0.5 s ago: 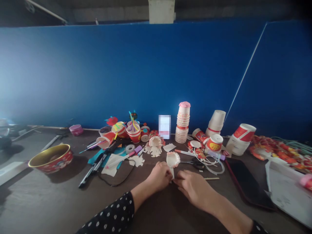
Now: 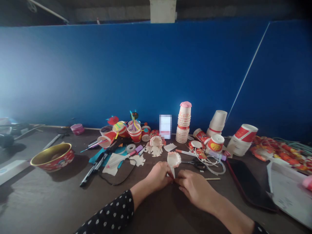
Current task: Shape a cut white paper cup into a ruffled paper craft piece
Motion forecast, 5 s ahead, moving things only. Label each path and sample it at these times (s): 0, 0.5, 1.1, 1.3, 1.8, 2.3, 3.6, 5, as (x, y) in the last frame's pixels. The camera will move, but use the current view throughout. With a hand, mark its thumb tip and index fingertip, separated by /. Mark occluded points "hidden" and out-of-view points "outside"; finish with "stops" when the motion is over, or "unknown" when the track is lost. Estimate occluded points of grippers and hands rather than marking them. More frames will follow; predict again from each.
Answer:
right hand: (181, 187)/(174, 185) (181, 183)/(175, 185) (182, 183)/(175, 186) (181, 182)/(175, 185) (182, 181)/(175, 183) (181, 180)/(174, 181) (181, 184)/(175, 182) (179, 179)/(174, 178)

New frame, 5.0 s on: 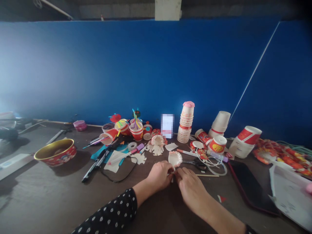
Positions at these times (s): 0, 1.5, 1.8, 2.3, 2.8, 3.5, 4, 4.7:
left hand: (172, 175)/(173, 175) (168, 174)/(172, 173) (170, 173)/(171, 175) (171, 172)/(171, 174) (172, 171)/(173, 174) (172, 169)/(172, 174) (169, 168)/(171, 169) (172, 167)/(172, 171)
right hand: (181, 179)/(175, 178) (181, 180)/(174, 176) (183, 180)/(174, 177) (182, 177)/(174, 175) (180, 175)/(174, 170) (180, 177)/(173, 173) (180, 176)/(173, 171) (183, 175)/(172, 168)

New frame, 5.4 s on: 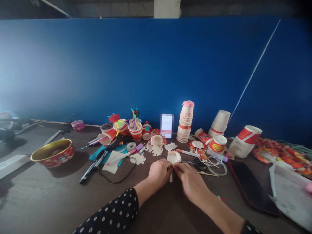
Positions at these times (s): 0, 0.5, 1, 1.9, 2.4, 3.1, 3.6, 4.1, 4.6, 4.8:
right hand: (179, 173)/(172, 170) (181, 173)/(172, 168) (182, 173)/(175, 172) (184, 165)/(181, 169) (192, 169)/(185, 168) (177, 164)/(174, 168) stops

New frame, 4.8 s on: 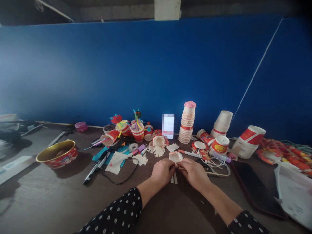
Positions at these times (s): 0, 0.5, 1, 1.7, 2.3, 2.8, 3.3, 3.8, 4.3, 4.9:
left hand: (174, 167)/(175, 169) (169, 168)/(173, 169) (177, 179)/(178, 176) (177, 176)/(178, 178) (178, 178)/(179, 181) (176, 178)/(177, 176) (176, 177)/(178, 179) (176, 177)/(177, 177) (177, 178)/(180, 180) (175, 175)/(177, 178)
right hand: (179, 167)/(176, 167) (177, 182)/(177, 180) (184, 178)/(181, 182) (180, 172)/(181, 173) (188, 175)/(184, 175) (183, 176)/(178, 175) (182, 176)/(179, 179) (182, 175)/(179, 178) (182, 175)/(180, 177) (182, 177)/(181, 181)

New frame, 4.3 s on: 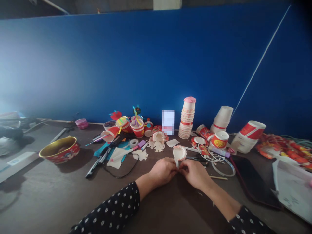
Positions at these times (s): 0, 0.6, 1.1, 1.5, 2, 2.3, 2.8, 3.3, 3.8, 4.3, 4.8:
left hand: (177, 172)/(179, 174) (174, 169)/(177, 172) (173, 170)/(177, 172) (175, 168)/(176, 171) (174, 170)/(176, 171) (173, 169)/(176, 170) (174, 167)/(175, 170) (173, 168)/(177, 169) (174, 167)/(175, 169) (172, 164)/(176, 166) (176, 167)/(177, 167)

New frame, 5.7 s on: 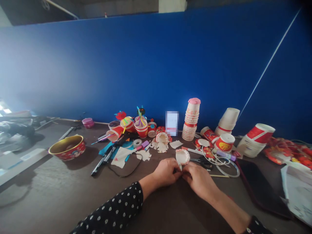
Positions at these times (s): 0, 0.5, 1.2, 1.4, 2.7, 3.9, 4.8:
left hand: (180, 174)/(181, 175) (178, 176)/(180, 176) (180, 178)/(180, 179) (180, 179)/(181, 178) (177, 177)/(180, 180) (176, 181)/(180, 183) (178, 180)/(180, 182)
right hand: (186, 175)/(182, 175) (186, 175)/(183, 177) (186, 178)/(183, 180) (186, 179)/(182, 180) (186, 179)/(185, 186) (186, 178)/(186, 184) (185, 176)/(184, 180)

